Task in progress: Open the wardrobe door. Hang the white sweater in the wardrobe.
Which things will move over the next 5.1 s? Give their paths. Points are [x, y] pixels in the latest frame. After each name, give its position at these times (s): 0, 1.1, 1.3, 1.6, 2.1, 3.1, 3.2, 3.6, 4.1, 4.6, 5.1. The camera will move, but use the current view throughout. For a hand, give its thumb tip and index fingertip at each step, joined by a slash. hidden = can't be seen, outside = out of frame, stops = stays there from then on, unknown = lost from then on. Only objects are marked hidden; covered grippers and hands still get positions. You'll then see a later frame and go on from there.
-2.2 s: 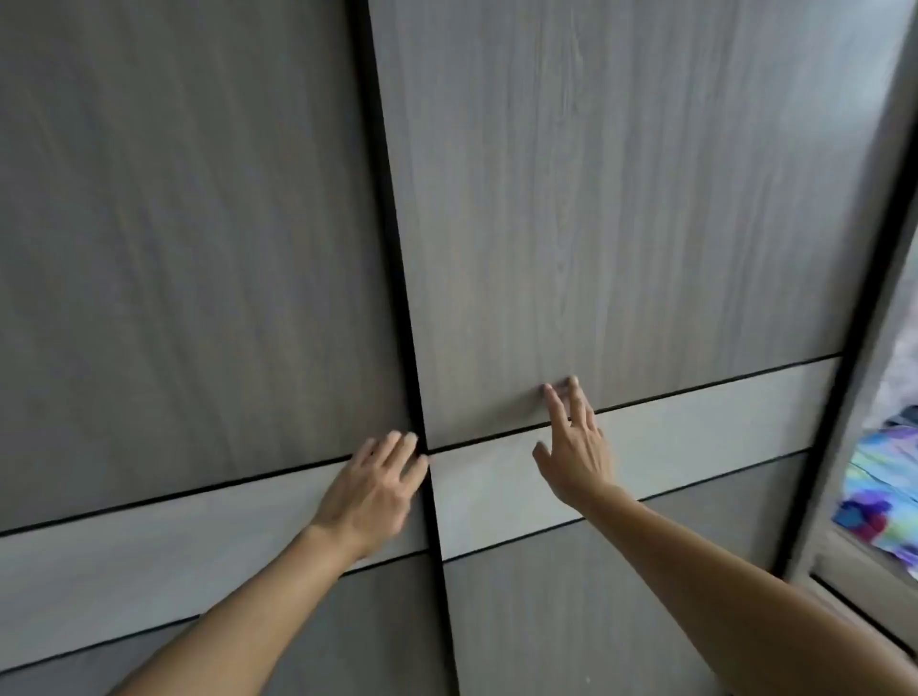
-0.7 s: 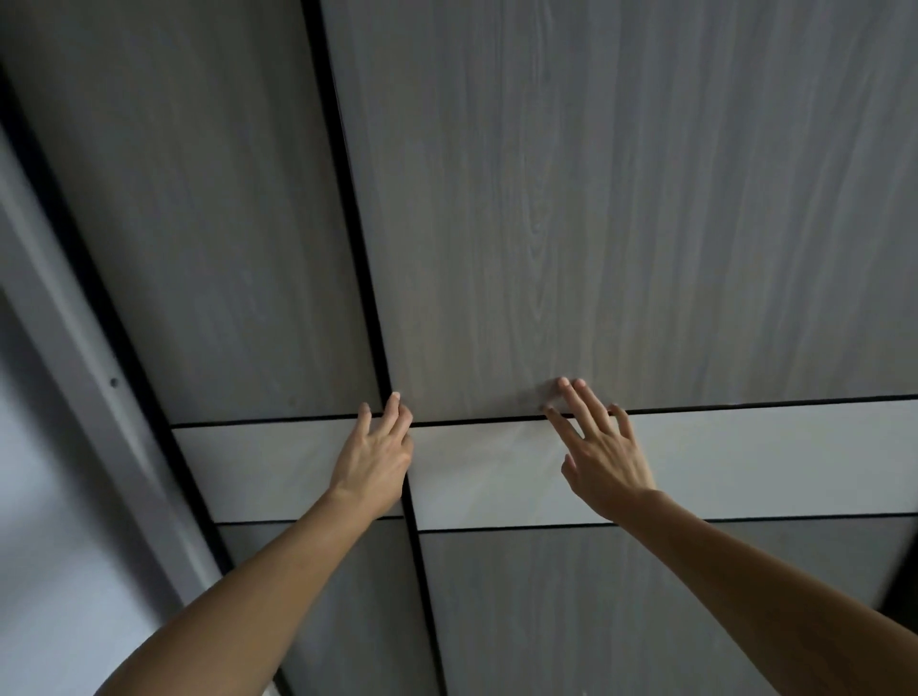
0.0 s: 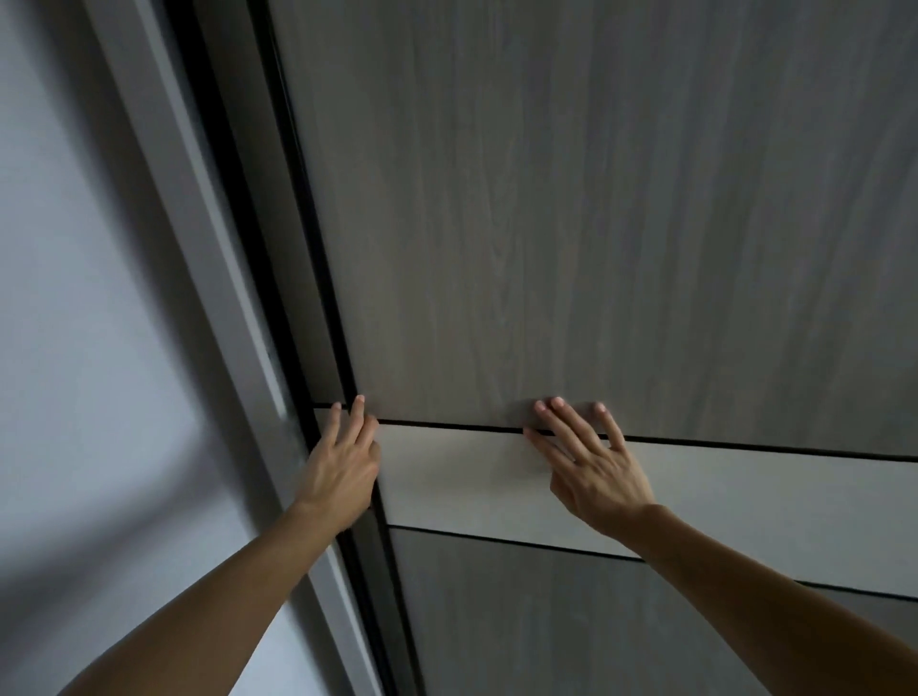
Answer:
grey sliding wardrobe door: [617, 344] outside stops
left hand: [363, 468]/[357, 440] [560, 531]/[557, 517] [838, 638]/[814, 614] outside unknown
right hand: [560, 465]/[534, 420] [801, 614]/[797, 576] outside unknown

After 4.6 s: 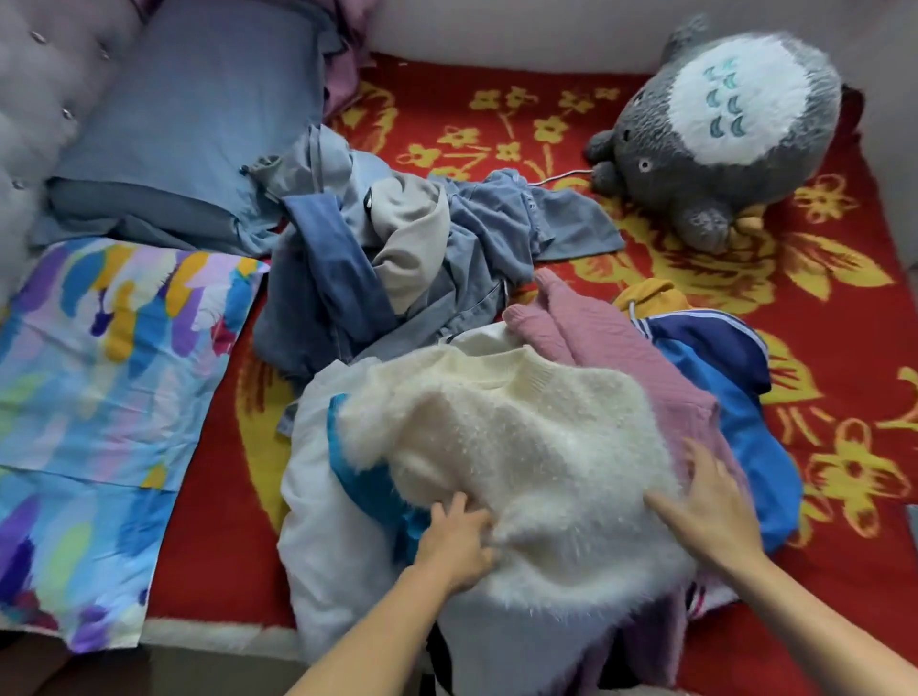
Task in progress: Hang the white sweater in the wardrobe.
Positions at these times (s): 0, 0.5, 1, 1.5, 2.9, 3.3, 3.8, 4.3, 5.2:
white fuzzy sweater: [531, 488] [521, 531] [551, 554] outside hidden hidden hidden hidden hidden
left hand: [491, 548]/[490, 521] [429, 425]/[402, 379] [465, 446]/[459, 442] unknown
right hand: [644, 497]/[679, 459] [536, 474]/[543, 469] [649, 468]/[663, 482] unknown

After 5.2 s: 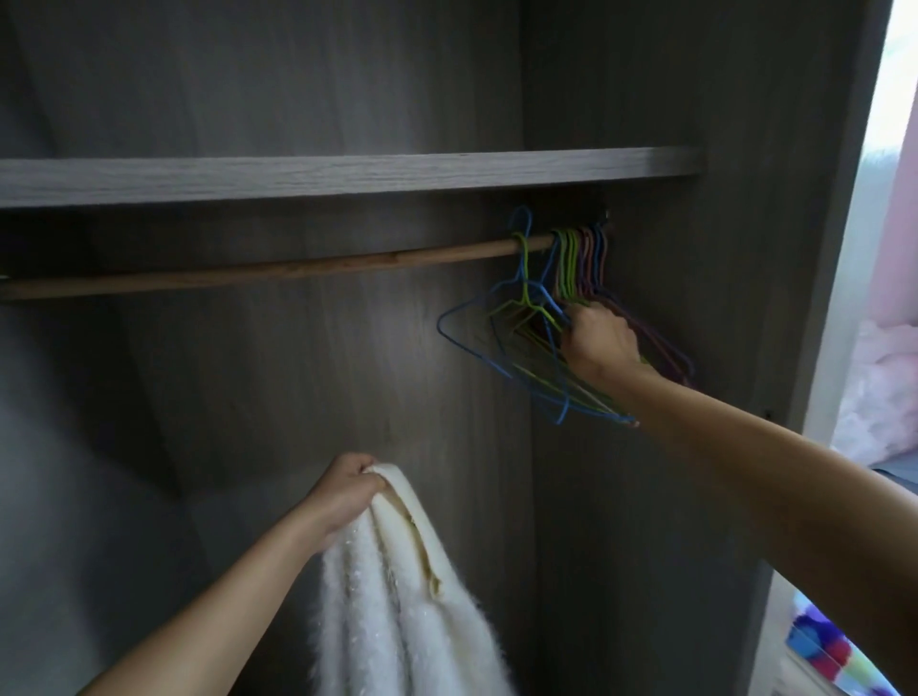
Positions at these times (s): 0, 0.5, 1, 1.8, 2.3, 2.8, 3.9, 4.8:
white fuzzy sweater: [402, 603] [374, 624] [364, 632] [388, 611] [387, 613] [381, 621] [339, 691] outside
blue wire hanger: [524, 344] [528, 367] [513, 372] [513, 372] [513, 372] [513, 372] [470, 401] [355, 433]
green wire hanger: [542, 337] [551, 351] [543, 358] [552, 346] [551, 347] [555, 361] stops
left hand: [378, 493]/[393, 487] [355, 512]/[372, 505] [348, 519]/[367, 514] [370, 504]/[386, 498] [367, 511]/[383, 506] [366, 521]/[378, 517] [324, 513]/[321, 516] [203, 593]/[188, 596]
right hand: [573, 327]/[568, 317] [549, 355]/[554, 348] [535, 327]/[544, 321] [555, 317]/[560, 318] [569, 326]/[565, 321] [515, 349]/[531, 346] [540, 363]/[533, 397] [413, 426]/[431, 474]

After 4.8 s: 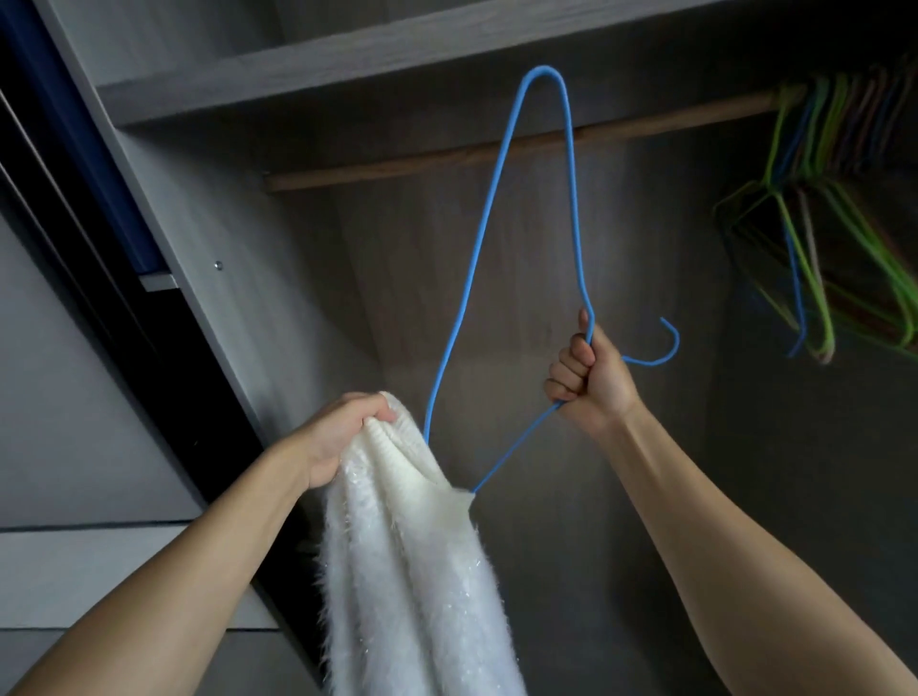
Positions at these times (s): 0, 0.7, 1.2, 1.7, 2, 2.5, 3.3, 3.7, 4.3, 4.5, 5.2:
white fuzzy sweater: [413, 574] [416, 559] [438, 544] [477, 537] [480, 518] [482, 553] [500, 535] [530, 560] [533, 529] [525, 533] [508, 510]
blue wire hanger: [524, 309] [458, 340] [470, 408] [503, 425] [523, 403] [530, 435] [549, 424] [559, 430] [608, 394] [573, 389] [478, 348]
left hand: [397, 422]/[387, 422] [395, 389]/[419, 385] [368, 386]/[377, 373] [377, 370]/[385, 389] [410, 362]/[381, 386] [409, 414]/[380, 414] [412, 423]/[384, 422] [439, 388]/[418, 400] [399, 397]/[366, 421] [431, 416]/[419, 416] [421, 391]/[384, 413]
right hand: [580, 317]/[594, 366] [525, 326]/[537, 374] [533, 423]/[547, 449] [556, 427]/[563, 461] [562, 400]/[560, 410] [533, 407]/[550, 444] [519, 420]/[581, 416] [525, 426]/[586, 433] [563, 397]/[607, 414] [530, 386]/[573, 411] [598, 373]/[626, 408]

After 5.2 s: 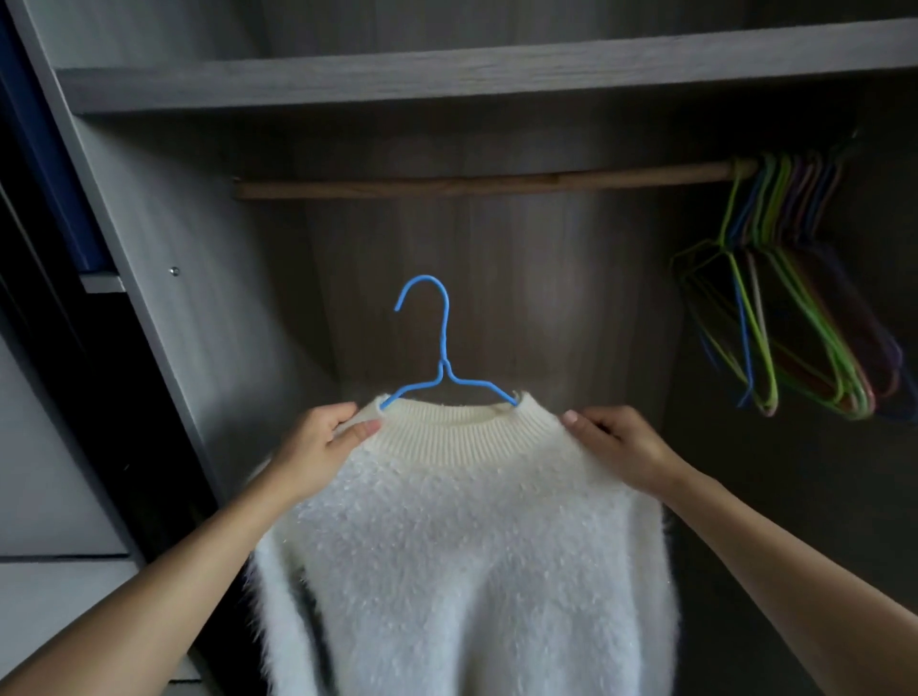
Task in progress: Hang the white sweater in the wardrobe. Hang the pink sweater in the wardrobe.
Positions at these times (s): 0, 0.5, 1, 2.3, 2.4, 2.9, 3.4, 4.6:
white fuzzy sweater: [466, 552] [478, 498] [415, 406] [296, 460] [299, 465] [301, 458] stops
blue wire hanger: [446, 380] [445, 335] [374, 226] [262, 265] [267, 267] [275, 265] [275, 265] hidden
left hand: [384, 422]/[343, 443] [300, 412]/[290, 412] [301, 355]/[299, 362] [217, 495]/[233, 493] [222, 499]/[224, 506] [268, 499]/[265, 493] [607, 544]/[595, 538] unknown
right hand: [563, 415]/[588, 451] [500, 364]/[501, 388] [384, 267]/[379, 277] [218, 300]/[222, 305] [225, 300]/[226, 307] [323, 337]/[322, 343] [761, 460]/[756, 454] unknown

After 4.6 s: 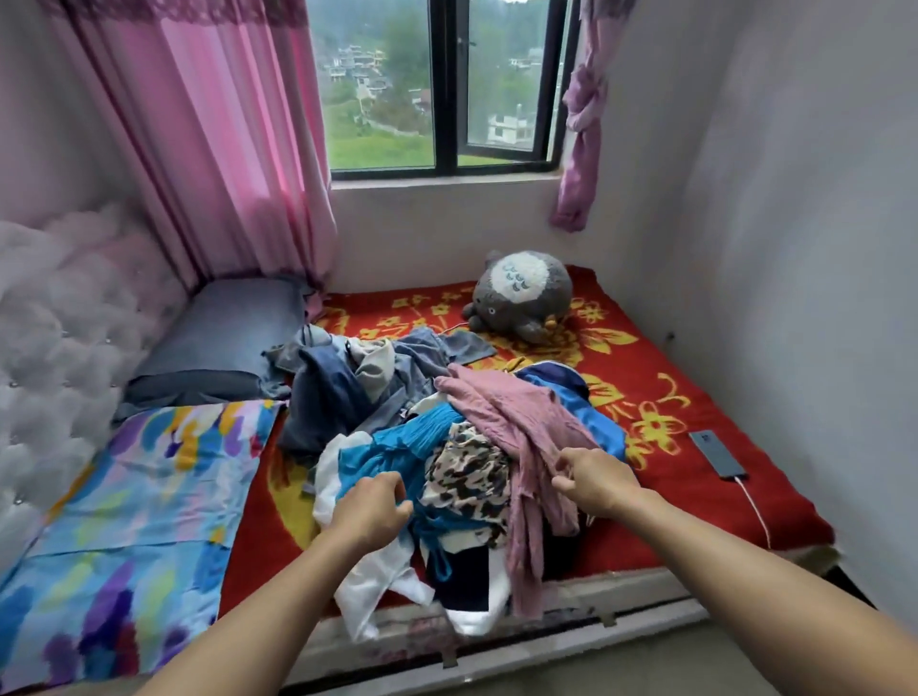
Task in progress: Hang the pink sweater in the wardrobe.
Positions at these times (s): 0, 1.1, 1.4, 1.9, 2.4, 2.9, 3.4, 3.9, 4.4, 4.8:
pink cable-knit sweater: [524, 438] [520, 397] [541, 410] [523, 414] [530, 392] [522, 336] [516, 437] hidden hidden hidden
left hand: [410, 500]/[402, 503] [485, 402]/[470, 402] [497, 400]/[492, 398] [472, 452]/[477, 451] [483, 383]/[484, 383] [456, 336]/[457, 326] [347, 501]/[363, 509] unknown
right hand: [554, 480]/[557, 473] [539, 395]/[537, 397] [603, 411]/[599, 414] [514, 389]/[511, 359] [537, 346]/[532, 347] [516, 286]/[512, 286] [416, 352]/[401, 356] outside unknown

